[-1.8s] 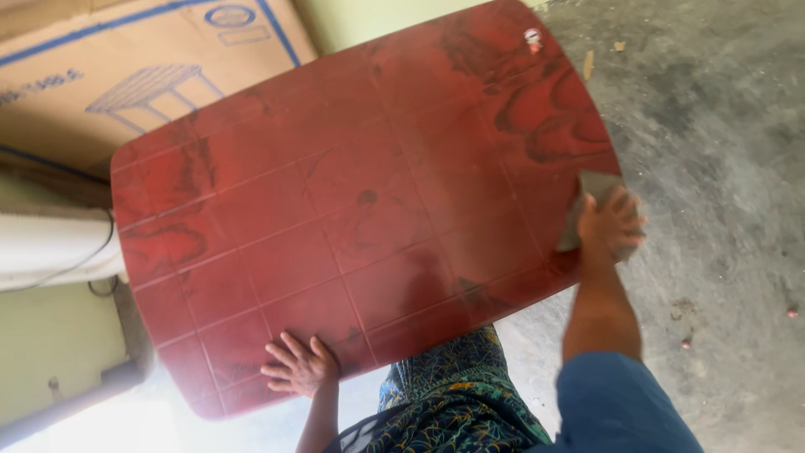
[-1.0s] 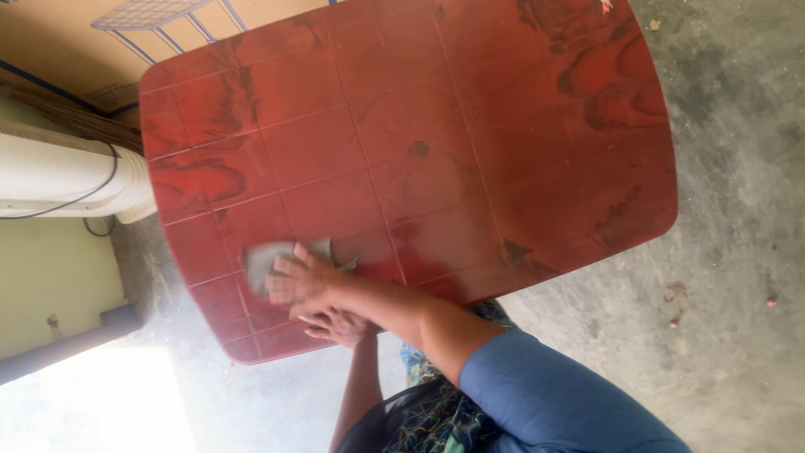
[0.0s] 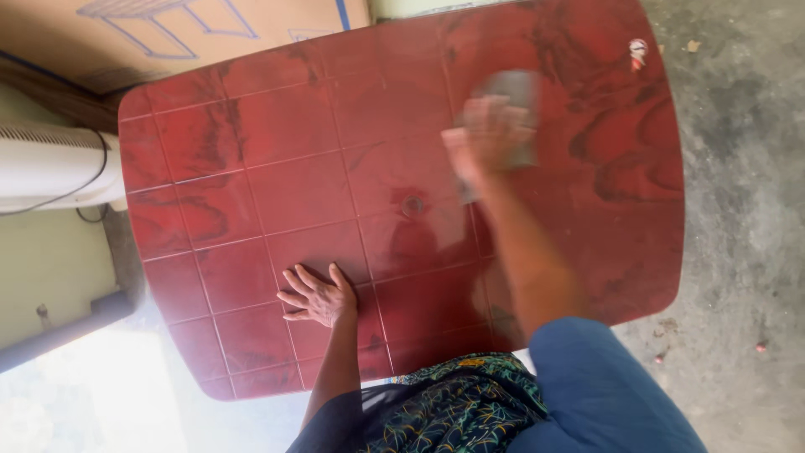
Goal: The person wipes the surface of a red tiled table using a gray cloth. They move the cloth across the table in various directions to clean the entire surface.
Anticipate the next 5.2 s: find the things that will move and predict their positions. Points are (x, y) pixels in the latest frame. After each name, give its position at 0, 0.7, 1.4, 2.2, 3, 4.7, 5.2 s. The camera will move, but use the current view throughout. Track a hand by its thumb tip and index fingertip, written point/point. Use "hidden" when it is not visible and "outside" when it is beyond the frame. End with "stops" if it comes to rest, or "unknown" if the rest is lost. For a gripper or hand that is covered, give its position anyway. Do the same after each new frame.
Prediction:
gray cloth: (501, 126) (343, 84) (668, 241) (244, 91) (262, 382) (289, 197) (379, 229)
left hand: (334, 267)/(295, 268) (333, 268)/(293, 271) (331, 267)/(293, 270) (335, 270)/(298, 272) (251, 336)/(227, 326) (390, 225)/(354, 209) (389, 221)/(359, 201)
right hand: (450, 143)/(478, 106) (314, 130)/(309, 99) (676, 193)/(708, 200) (201, 127)/(199, 78) (241, 370)/(244, 392) (286, 231)/(263, 205) unknown

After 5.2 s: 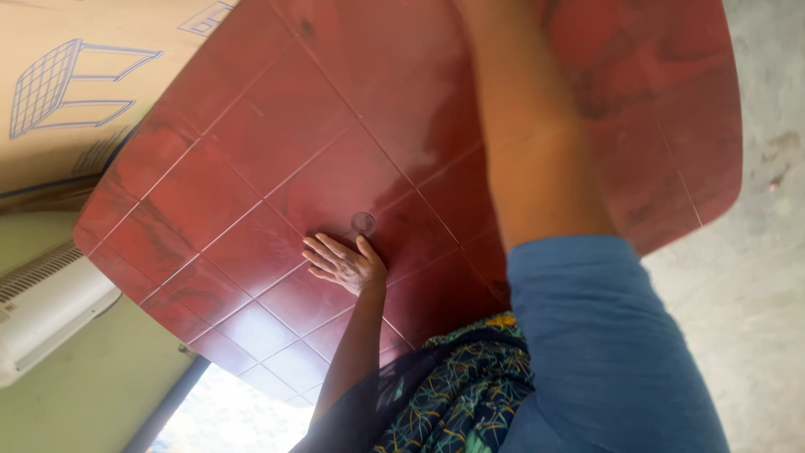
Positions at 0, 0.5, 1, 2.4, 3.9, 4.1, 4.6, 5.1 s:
gray cloth: (347, 256) (452, 252) (569, 248) (227, 318) (282, 379) (251, 310) (455, 216) (316, 402)
left hand: (360, 234)/(317, 234) (358, 233)/(316, 235) (363, 286)/(330, 268) (260, 303)/(224, 289) (295, 352)/(270, 351) (270, 281)/(237, 278) (504, 221)/(486, 186) (343, 378)/(310, 377)

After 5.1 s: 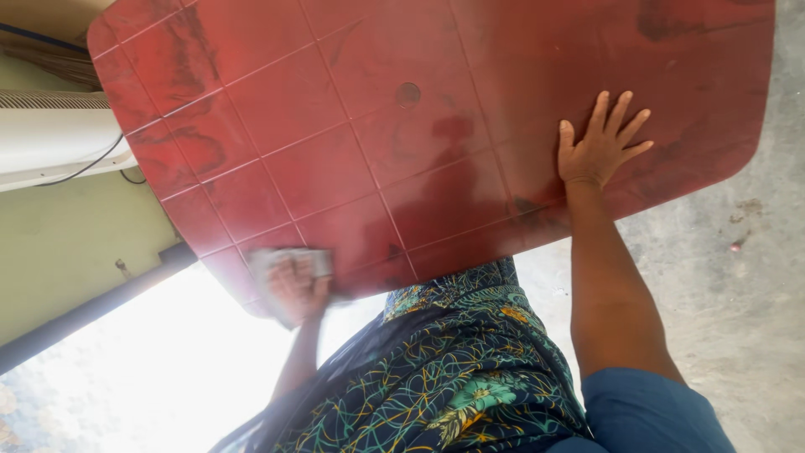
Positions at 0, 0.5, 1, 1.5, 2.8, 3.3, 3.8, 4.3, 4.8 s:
gray cloth: (289, 279) (248, 177) (459, 165) (420, 220) (684, 149) (416, 241) (276, 256) (383, 150) (704, 104)
left hand: (325, 266)/(293, 248) (276, 149)/(243, 138) (502, 181)/(495, 143) (370, 208)/(358, 187) (360, 198)/(328, 182) (344, 214)/(323, 194) (263, 262)/(240, 256) (375, 180)/(347, 156) (442, 185)/(419, 152)
right hand: (561, 121)/(606, 94) (561, 121)/(606, 93) (565, 124)/(608, 95) (393, 234)/(398, 206) (615, 140)/(660, 118) (372, 286)/(375, 250) (276, 319)/(255, 295) (351, 208)/(343, 170) (620, 105)/(658, 70)

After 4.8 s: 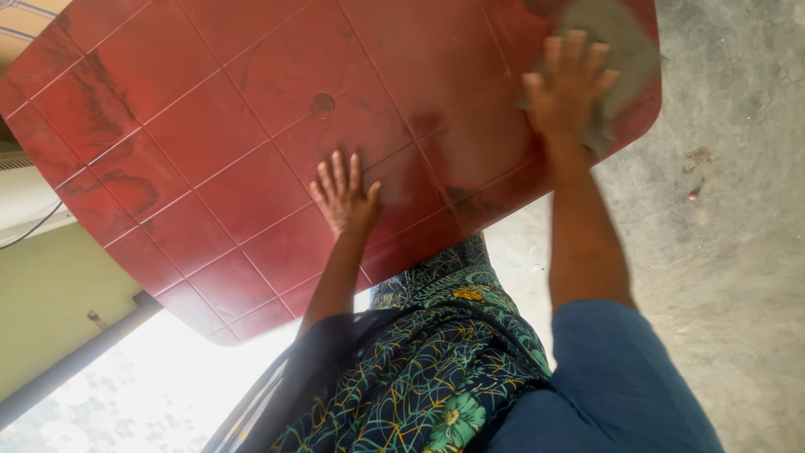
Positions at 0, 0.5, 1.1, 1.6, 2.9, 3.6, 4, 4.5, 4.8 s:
gray cloth: (597, 69) (518, 30) (150, 242) (272, 305) (194, 143) (59, 92) outside outside (619, 2)
left hand: (376, 185)/(348, 157) (326, 234)/(300, 205) (309, 300)/(301, 282) (295, 325)/(267, 320) (327, 186)/(289, 181) (325, 188)/(291, 185) (320, 185)/(282, 185) stops
right hand: (525, 82)/(552, 43) (446, 33)/outside (171, 300)/(140, 277) (308, 347)/(280, 341) (214, 218)/(180, 192) (74, 154)/(37, 128) outside outside outside

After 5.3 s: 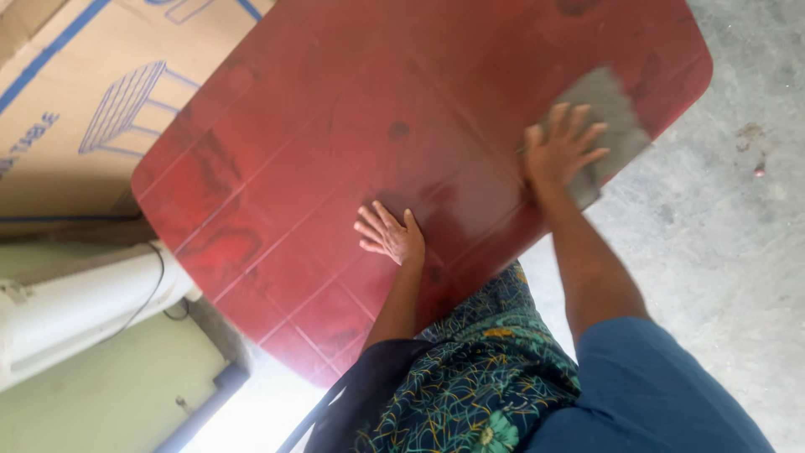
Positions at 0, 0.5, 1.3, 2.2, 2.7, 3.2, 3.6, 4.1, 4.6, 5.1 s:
gray cloth: (591, 136) (391, 257) (374, 164) (186, 251) (343, 368) (439, 194) (550, 166) (648, 77) outside (371, 220)
left hand: (406, 214)/(373, 207) (377, 286)/(358, 275) (415, 165)/(400, 137) (202, 224)/(172, 221) (353, 346)/(326, 349) (479, 175)/(448, 159) (500, 176)/(480, 160) (477, 195)/(451, 176) (476, 196)/(449, 181) (479, 206)/(452, 195)
right hand: (531, 130)/(564, 106) (381, 257)/(375, 230) (435, 162)/(450, 126) (431, 161)/(445, 126) (435, 163)/(450, 127) (567, 195)/(580, 163) (542, 176)/(551, 139) (613, 102)/(638, 65) outside (395, 243)/(361, 240)

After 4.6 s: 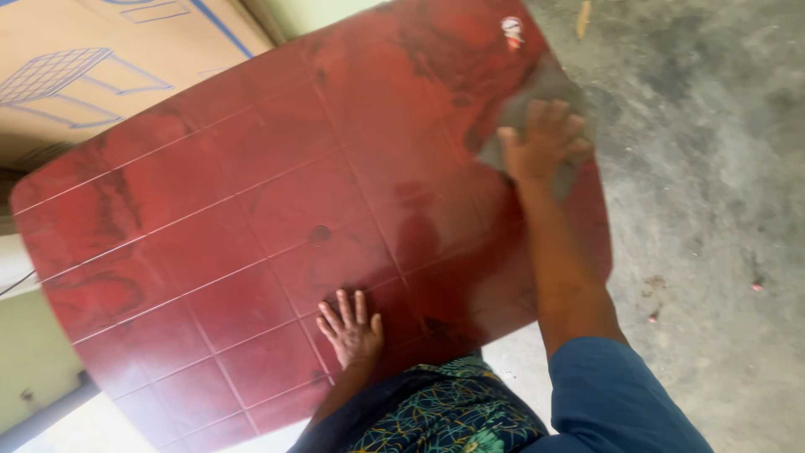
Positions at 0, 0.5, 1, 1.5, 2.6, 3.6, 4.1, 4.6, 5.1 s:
gray cloth: (538, 132) (263, 312) (368, 60) (559, 95) (531, 61) (437, 93) (542, 150) (402, 43) (445, 328)
left hand: (376, 313)/(357, 290) (380, 317)/(360, 296) (376, 316)/(356, 293) (430, 272)/(393, 263) (519, 208)/(487, 189) (518, 210)/(482, 197) (515, 211)/(484, 196) (515, 208)/(484, 194) (508, 206)/(483, 193)
right hand: (503, 137)/(538, 107) (278, 345)/(246, 330) (334, 86)/(337, 49) (531, 116)/(541, 76) (522, 65)/(552, 26) (450, 136)/(417, 111) (569, 178)/(536, 177) (392, 90)/(369, 55) (493, 331)/(463, 360)

